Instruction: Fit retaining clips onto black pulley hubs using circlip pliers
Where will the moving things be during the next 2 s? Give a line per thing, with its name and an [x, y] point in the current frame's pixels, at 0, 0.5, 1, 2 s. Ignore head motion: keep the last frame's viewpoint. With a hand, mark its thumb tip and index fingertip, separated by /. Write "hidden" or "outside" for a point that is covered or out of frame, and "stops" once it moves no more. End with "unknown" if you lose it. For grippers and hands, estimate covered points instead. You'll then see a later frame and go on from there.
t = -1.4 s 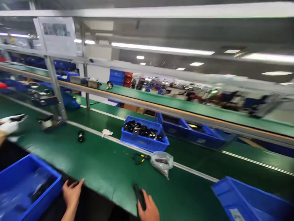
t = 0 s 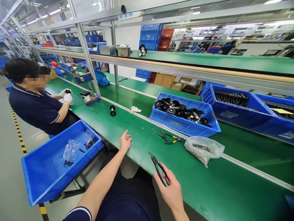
black circlip pliers: [157, 167] [157, 175] stops
small metal retaining clip: [136, 152] [145, 158] stops
left hand: [132, 139]/[128, 131] [146, 155]/[136, 134] [148, 156]/[134, 133] [147, 156]/[133, 133]
right hand: [155, 174]/[159, 165] [159, 181]/[164, 169] [161, 180]/[167, 170] [160, 179]/[166, 169]

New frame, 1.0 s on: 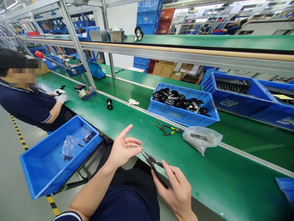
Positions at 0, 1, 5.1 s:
left hand: [143, 149]/[130, 126] [142, 149]/[129, 126] [130, 133]/[127, 118]

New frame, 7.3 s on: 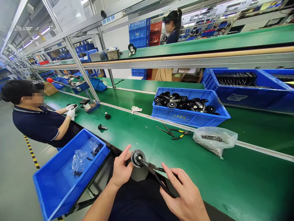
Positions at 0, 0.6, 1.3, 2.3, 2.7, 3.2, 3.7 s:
left hand: [136, 160]/[130, 144] [133, 161]/[132, 152] [133, 157]/[129, 152] [134, 155]/[121, 148] [135, 156]/[126, 150] [134, 155]/[126, 147] [135, 155]/[129, 150]
right hand: [167, 180]/[163, 164] [171, 182]/[163, 166] [166, 185]/[161, 167] [158, 187]/[166, 171] [158, 185]/[159, 169] [159, 186]/[162, 170] [160, 187]/[163, 170]

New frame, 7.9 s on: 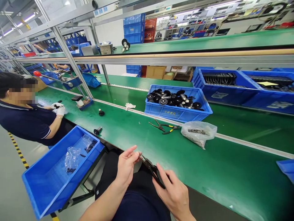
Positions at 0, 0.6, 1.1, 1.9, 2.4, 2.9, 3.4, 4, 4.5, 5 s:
black pulley hub assembly: [97, 131] [97, 131] [98, 131] [129, 159] [131, 162] [135, 162] [136, 161] [136, 155] [136, 157] [138, 152]
small metal retaining clip: [140, 153] [138, 153] [137, 155] [134, 157] [135, 161] [136, 161] [136, 161] [135, 155] [135, 158] [136, 153]
left hand: [139, 152]/[136, 146] [138, 153]/[135, 146] [103, 133]/[94, 125] [140, 176]/[140, 140] [142, 180]/[144, 141] [138, 172]/[146, 143] [138, 164]/[145, 144] [141, 164]/[139, 150] [133, 156]/[139, 145] [133, 151]/[138, 146]

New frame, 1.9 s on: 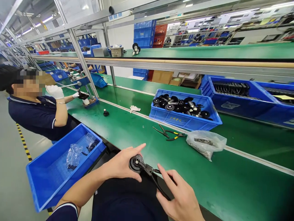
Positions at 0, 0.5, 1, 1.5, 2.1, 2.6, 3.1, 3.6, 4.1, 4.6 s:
black circlip pliers: [153, 174] [155, 179] [155, 178] [156, 179] [153, 176] [155, 174] [153, 175] [155, 177] [157, 179] [158, 178]
black pulley hub assembly: [136, 163] [139, 167] [142, 166] [144, 166] [144, 160] [143, 161] [146, 157] [153, 157] [159, 160] [157, 158]
small metal retaining clip: [137, 161] [138, 165] [139, 165] [140, 165] [139, 159] [139, 162] [140, 157] [143, 156] [145, 159] [146, 157]
left hand: [143, 181]/[146, 144] [145, 186]/[149, 146] [141, 176]/[151, 147] [141, 168]/[151, 149] [144, 169]/[144, 155] [137, 159]/[144, 150] [137, 154]/[144, 150] [140, 155]/[146, 149] [143, 157]/[149, 151] [143, 156]/[148, 150]
right hand: [162, 184]/[158, 165] [168, 190]/[161, 171] [170, 189]/[162, 171] [171, 189]/[162, 171] [162, 188]/[160, 171] [170, 180]/[161, 166] [160, 186]/[160, 169] [157, 186]/[162, 170] [163, 188]/[166, 174] [160, 189]/[168, 174]

